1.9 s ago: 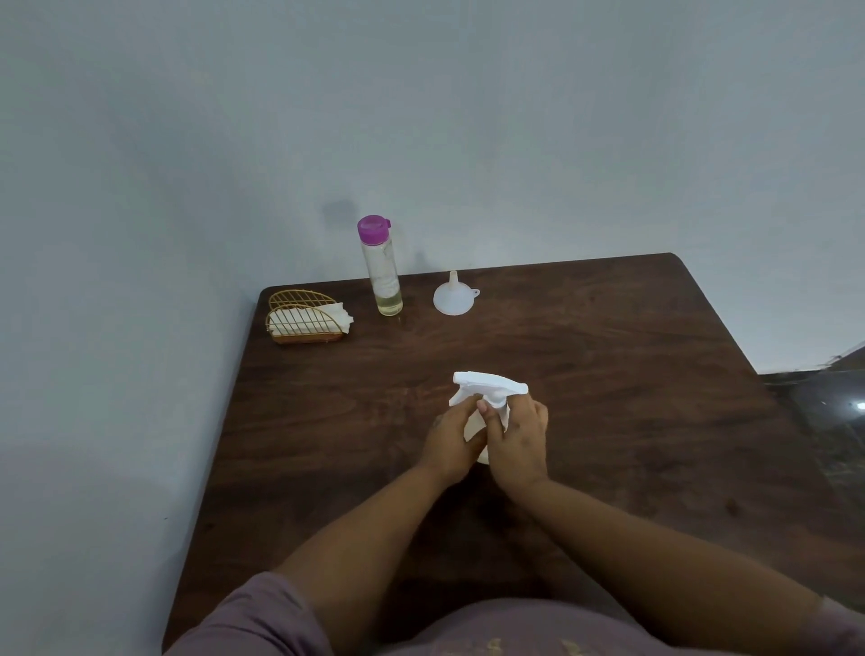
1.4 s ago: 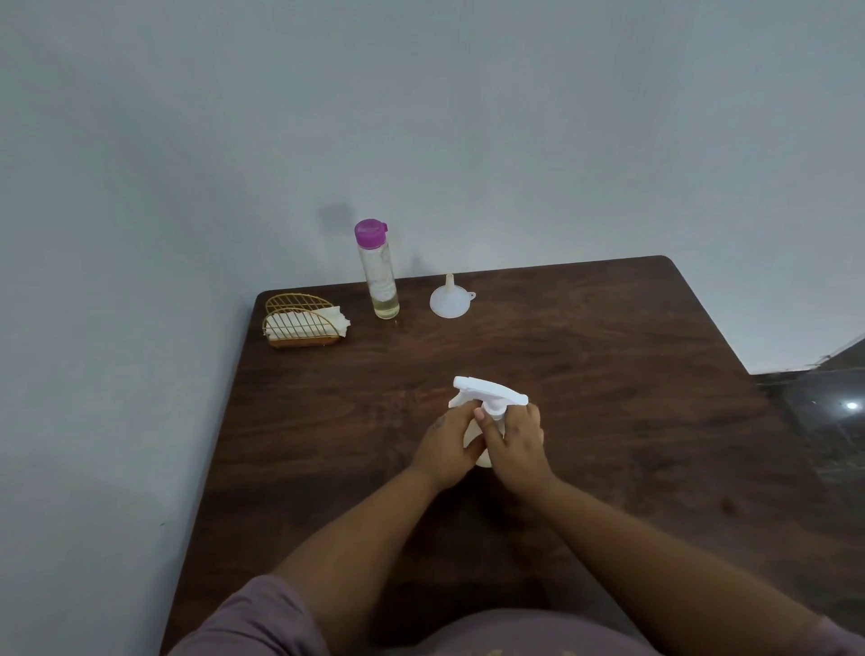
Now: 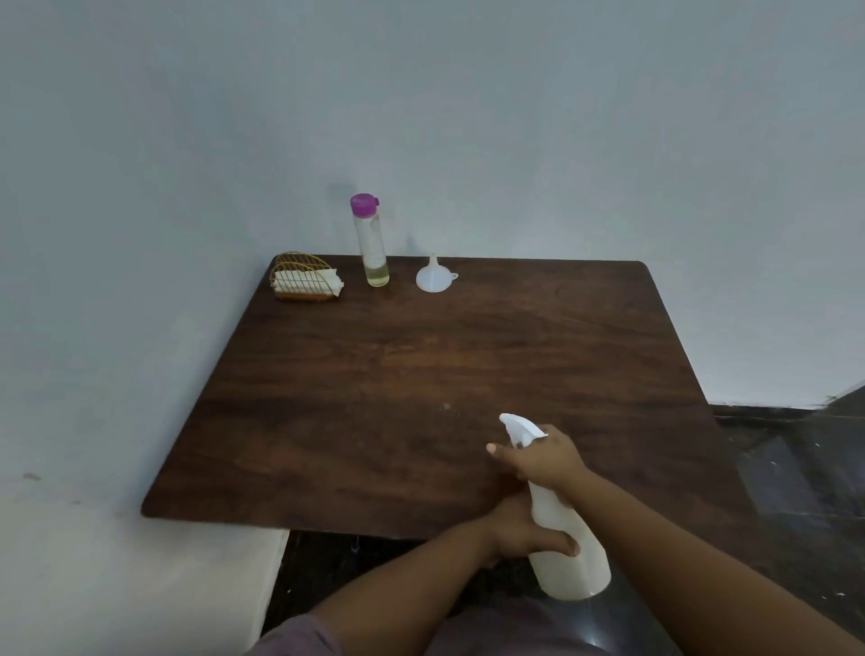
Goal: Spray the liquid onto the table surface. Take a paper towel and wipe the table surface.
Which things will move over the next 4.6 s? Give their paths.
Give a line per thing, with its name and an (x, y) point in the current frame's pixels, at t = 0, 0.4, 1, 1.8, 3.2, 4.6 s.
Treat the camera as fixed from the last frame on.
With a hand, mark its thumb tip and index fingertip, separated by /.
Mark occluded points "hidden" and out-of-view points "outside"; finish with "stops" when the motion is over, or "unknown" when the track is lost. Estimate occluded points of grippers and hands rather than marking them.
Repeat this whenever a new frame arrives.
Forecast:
white translucent spray bottle: (557, 521) (589, 553) (624, 568) (579, 489) (503, 247) (513, 261)
left hand: (582, 548)/(570, 499) (624, 592)/(604, 536) (642, 611)/(631, 551) (597, 525)/(593, 465) (504, 272)/(495, 245) (489, 273)/(472, 251)
right hand: (488, 442)/(516, 432) (516, 472)/(542, 465) (563, 479)/(587, 492) (522, 425)/(541, 400) (489, 239)/(510, 240) (506, 269)/(540, 267)

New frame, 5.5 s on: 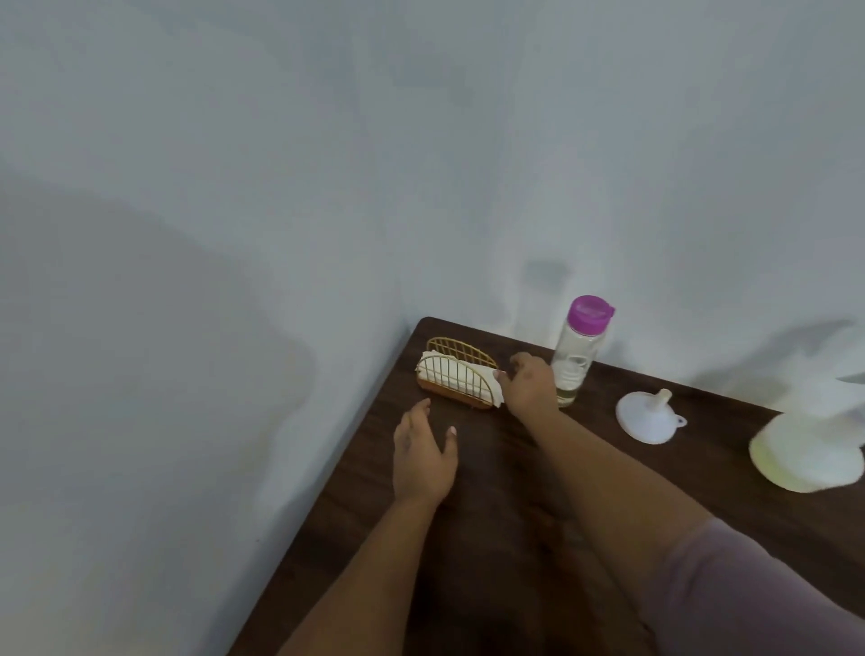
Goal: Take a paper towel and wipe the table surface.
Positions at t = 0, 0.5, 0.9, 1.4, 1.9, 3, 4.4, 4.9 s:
white paper towel: hidden hidden hidden hidden (476, 346) outside outside outside
left hand: (451, 425)/(425, 395) (447, 430)/(418, 397) (454, 426)/(426, 392) (456, 425)/(427, 392) (463, 417)/(435, 388) (578, 631)/(553, 564) outside/(525, 605) outside/(503, 654)
right hand: (498, 370)/(512, 361) (489, 364)/(489, 365) (494, 374)/(494, 369) (484, 373)/(488, 373) (500, 323)/(495, 320) outside outside outside

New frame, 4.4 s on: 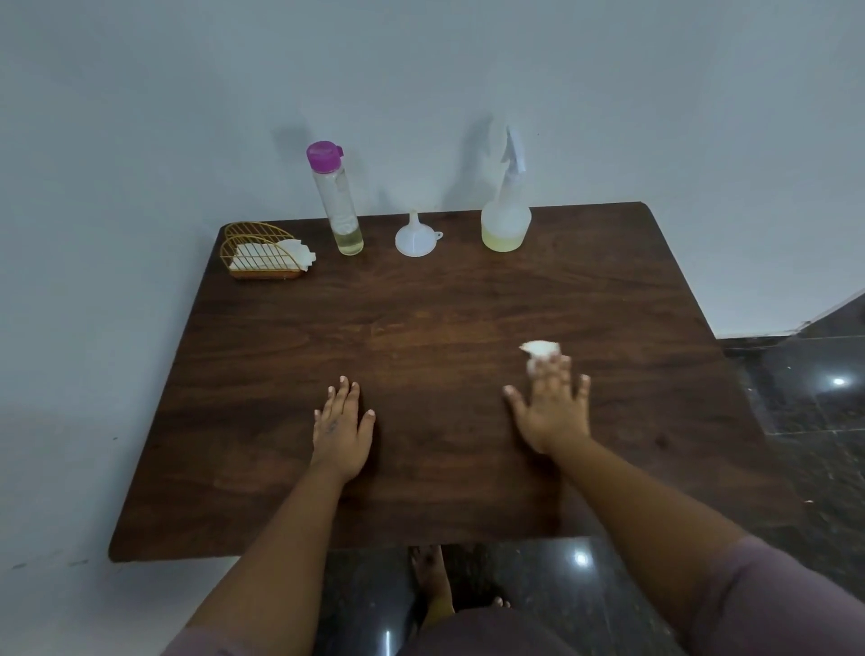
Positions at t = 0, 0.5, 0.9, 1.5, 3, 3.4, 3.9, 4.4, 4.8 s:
white paper towel: (541, 356) (368, 448) (501, 387) (512, 339) (544, 377) (487, 382) (404, 447) (371, 484) (510, 398)
left hand: (371, 407)/(350, 380) (380, 521)/(337, 408) (376, 513)/(294, 428) (332, 468)/(297, 380) (416, 433)/(400, 342) (391, 473)/(399, 359) (383, 390)/(362, 351) (388, 410)/(371, 371) (373, 402)/(352, 368)
right hand: (511, 388)/(543, 357) (373, 508)/(372, 446) (458, 425)/(497, 386) (467, 357)/(512, 343) (543, 381)/(552, 376) (476, 401)/(478, 383) (400, 480)/(393, 464) (367, 514)/(362, 497) (509, 414)/(510, 392)

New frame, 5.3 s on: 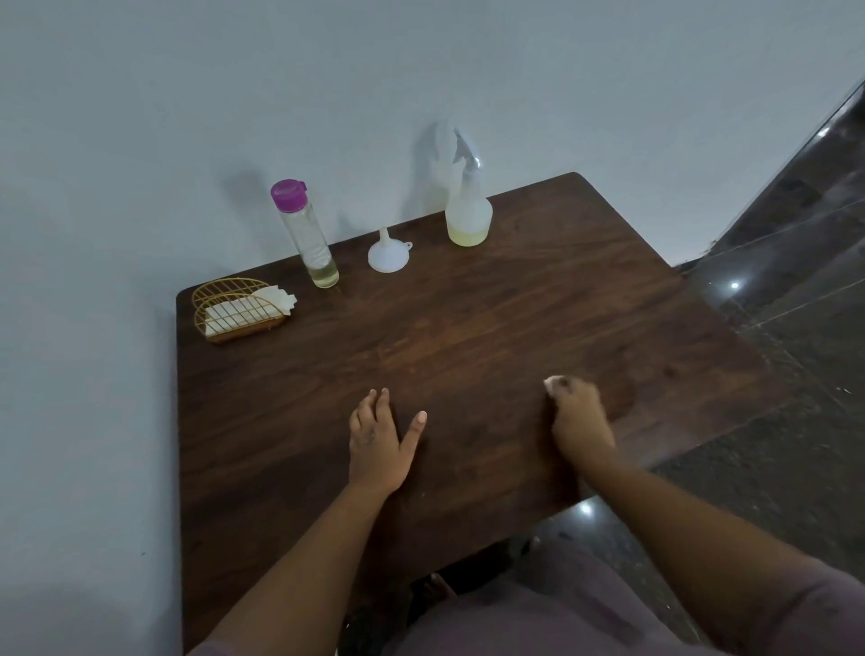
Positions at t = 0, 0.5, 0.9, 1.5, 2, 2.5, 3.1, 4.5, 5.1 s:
white paper towel: (554, 385) (562, 399) (497, 385) (531, 400) (471, 474) (509, 406) (467, 393) (411, 617) (429, 631)
left hand: (418, 413)/(381, 390) (419, 406)/(384, 387) (372, 437)/(328, 417) (360, 491)/(316, 476) (396, 518)/(348, 501) (393, 483)/(349, 469) (377, 479)/(334, 462) (379, 532)/(339, 520) (387, 598)/(346, 580)
right hand: (565, 407)/(556, 382) (573, 410)/(565, 393) (509, 393)/(501, 375) (541, 413)/(531, 392) (473, 479)/(467, 457) (525, 416)/(508, 384) (475, 397)/(470, 388) (435, 616)/(412, 610) (453, 623)/(415, 609)

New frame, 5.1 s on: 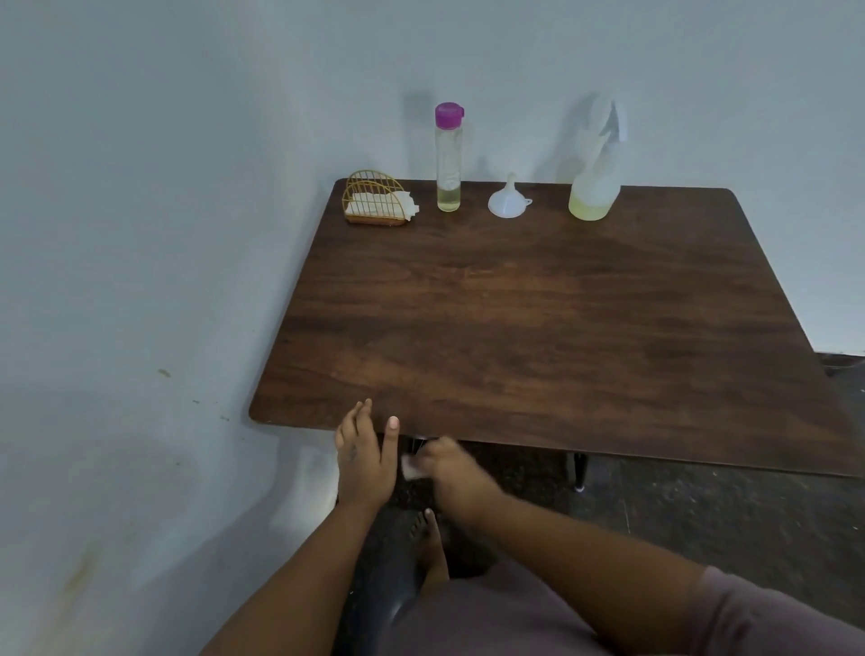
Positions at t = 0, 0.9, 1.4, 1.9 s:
white paper towel: (412, 467) (450, 386) (601, 317) (824, 310)
left hand: (395, 417)/(370, 404) (405, 359)/(384, 345) (558, 296)/(539, 261) (774, 291)/(755, 253)
right hand: (432, 470)/(409, 449) (448, 380)/(444, 383) (607, 332)/(604, 316) (828, 326)/(832, 310)

